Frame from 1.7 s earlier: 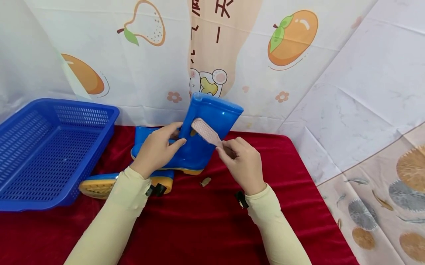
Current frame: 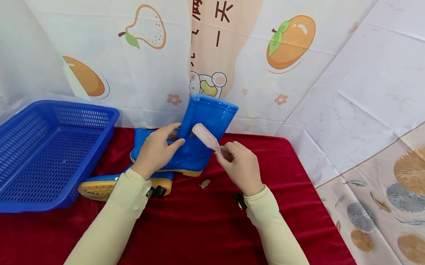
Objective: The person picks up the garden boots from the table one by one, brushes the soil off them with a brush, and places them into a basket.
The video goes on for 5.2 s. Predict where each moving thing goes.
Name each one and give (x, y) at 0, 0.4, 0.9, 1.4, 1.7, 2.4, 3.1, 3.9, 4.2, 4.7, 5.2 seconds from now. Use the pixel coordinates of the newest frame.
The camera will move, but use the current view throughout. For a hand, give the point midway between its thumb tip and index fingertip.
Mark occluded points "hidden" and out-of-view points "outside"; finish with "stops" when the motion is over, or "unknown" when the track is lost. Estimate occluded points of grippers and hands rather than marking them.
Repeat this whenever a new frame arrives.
pink cleaning brush: (213, 144) (213, 143) (215, 145) (212, 143) (215, 143) (220, 144) (219, 136) (221, 136) (223, 134) (227, 130) (227, 130)
right hand: (217, 154) (216, 153) (218, 154) (216, 152) (220, 152) (225, 152) (222, 145) (226, 151) (228, 150) stops

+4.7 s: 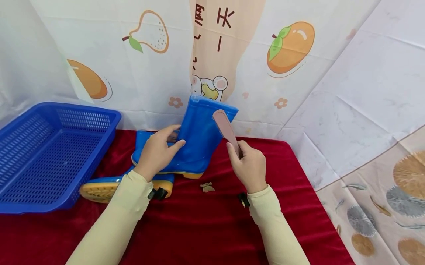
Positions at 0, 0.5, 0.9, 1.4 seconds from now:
blue rubber boot with yellow sole: (195, 143) (195, 143) (195, 141) (189, 134)
left hand: (180, 134) (180, 133) (179, 130) (175, 126)

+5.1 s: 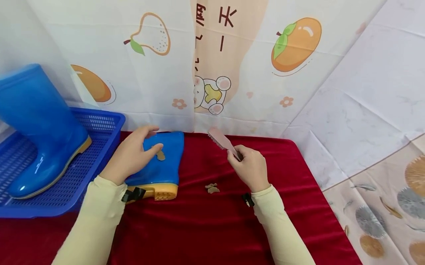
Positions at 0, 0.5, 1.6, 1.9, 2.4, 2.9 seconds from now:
left hand: (155, 137) (152, 139) (156, 142) (157, 143) (148, 146) unknown

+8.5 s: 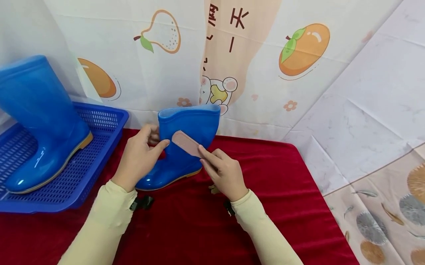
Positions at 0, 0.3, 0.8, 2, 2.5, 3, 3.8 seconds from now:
pink cleaning brush: (196, 150) (200, 149) (200, 150) (205, 150) (209, 151) (204, 151) (203, 152)
right hand: (199, 155) (204, 155) (204, 155) (207, 155) (212, 155) (207, 156) (207, 155)

